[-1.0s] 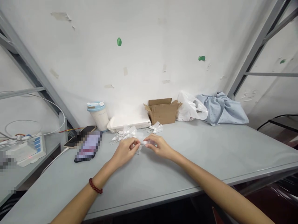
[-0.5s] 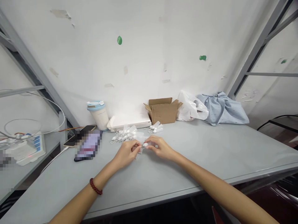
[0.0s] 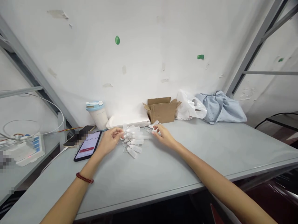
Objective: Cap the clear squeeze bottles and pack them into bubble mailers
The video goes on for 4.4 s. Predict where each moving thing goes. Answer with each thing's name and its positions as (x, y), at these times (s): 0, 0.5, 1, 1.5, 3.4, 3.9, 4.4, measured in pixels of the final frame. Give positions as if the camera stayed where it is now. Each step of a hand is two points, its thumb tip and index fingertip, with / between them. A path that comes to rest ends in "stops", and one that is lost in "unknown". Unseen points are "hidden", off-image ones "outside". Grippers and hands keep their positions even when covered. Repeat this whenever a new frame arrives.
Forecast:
small clear squeeze bottle with white cap: hidden hidden (157, 130) (156, 134) (153, 135) (154, 134) (153, 126)
left hand: (124, 132)/(124, 134) (118, 128)/(117, 130) (120, 130)/(121, 129) (127, 134)/(128, 130) unknown
right hand: (153, 132)/(152, 128) (158, 133)/(154, 126) (159, 133)/(155, 129) (158, 131)/(156, 132) (156, 132)/(158, 134) (157, 132)/(159, 134) (157, 125)/(157, 129)

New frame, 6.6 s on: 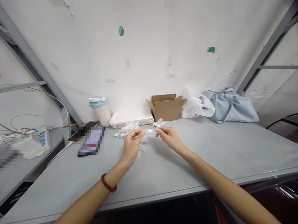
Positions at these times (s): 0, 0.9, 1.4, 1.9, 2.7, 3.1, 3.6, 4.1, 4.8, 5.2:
small clear squeeze bottle with white cap: (151, 132) (153, 129) (136, 129) (127, 124) hidden hidden hidden hidden hidden hidden
small clear squeeze bottle with white cap: hidden hidden hidden hidden (160, 126) (163, 128) (153, 132) (153, 129) (151, 132) (151, 132)
left hand: (145, 131)/(145, 132) (145, 133)/(146, 130) (136, 131)/(138, 133) (127, 126)/(128, 129) (128, 127)/(129, 128) (135, 130)/(138, 130) (144, 136)/(145, 133) (143, 135)/(144, 136) (145, 135)/(147, 137) (144, 135)/(147, 137)
right hand: (157, 128)/(157, 136) (158, 128)/(157, 133) (158, 128)/(156, 127) (164, 129)/(159, 121) (162, 129)/(158, 125) (164, 124)/(161, 123) (157, 128)/(155, 128) (159, 126)/(157, 125) (156, 130)/(153, 129) (157, 129)/(154, 129)

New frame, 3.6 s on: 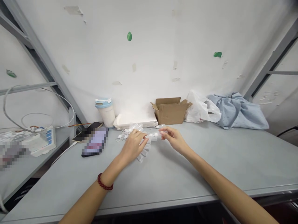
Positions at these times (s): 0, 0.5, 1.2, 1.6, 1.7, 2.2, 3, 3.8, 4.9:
small clear squeeze bottle with white cap: (157, 135) (157, 132) (156, 136) (156, 136) (156, 136) (156, 135) (155, 137) (143, 132) hidden
left hand: (148, 139)/(149, 136) (147, 138)/(148, 139) (149, 138)/(151, 140) (149, 138)/(151, 140) (149, 138)/(151, 140) (149, 138)/(150, 139) (149, 141)/(152, 143) (141, 133)/(143, 135) (146, 139)/(146, 133)

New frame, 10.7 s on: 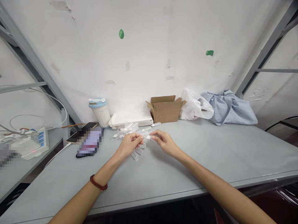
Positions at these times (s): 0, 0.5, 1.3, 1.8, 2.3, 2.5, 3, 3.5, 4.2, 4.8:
small clear squeeze bottle with white cap: (149, 138) (147, 136) (147, 135) (147, 134) (132, 127) (132, 126) hidden hidden hidden hidden
small clear squeeze bottle with white cap: hidden hidden hidden hidden hidden hidden hidden (160, 129) (150, 136) (147, 139)
left hand: (145, 136)/(143, 142) (143, 135)/(142, 140) (144, 136)/(144, 138) (143, 135)/(143, 135) (132, 129)/(131, 130) (131, 129)/(131, 126) (132, 129)/(133, 131) (134, 133)/(136, 136) (143, 139)/(145, 132) (146, 143)/(147, 139)
right hand: (152, 136)/(149, 137) (150, 135)/(147, 135) (151, 137)/(149, 134) (151, 136)/(150, 134) (157, 130)/(157, 122) (157, 133)/(157, 123) (156, 130)/(153, 125) (160, 130)/(159, 129) (152, 134)/(154, 138) (149, 139)/(152, 141)

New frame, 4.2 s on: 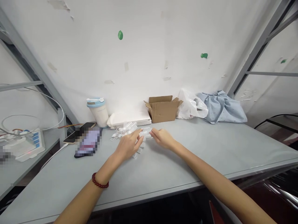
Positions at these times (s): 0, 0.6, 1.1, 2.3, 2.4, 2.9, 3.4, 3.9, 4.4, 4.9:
left hand: (142, 137)/(144, 131) (146, 141)/(146, 137) (143, 136)/(144, 140) stops
right hand: (151, 133)/(152, 137) (148, 138)/(151, 140) (147, 138)/(153, 142) (151, 131)/(157, 139) stops

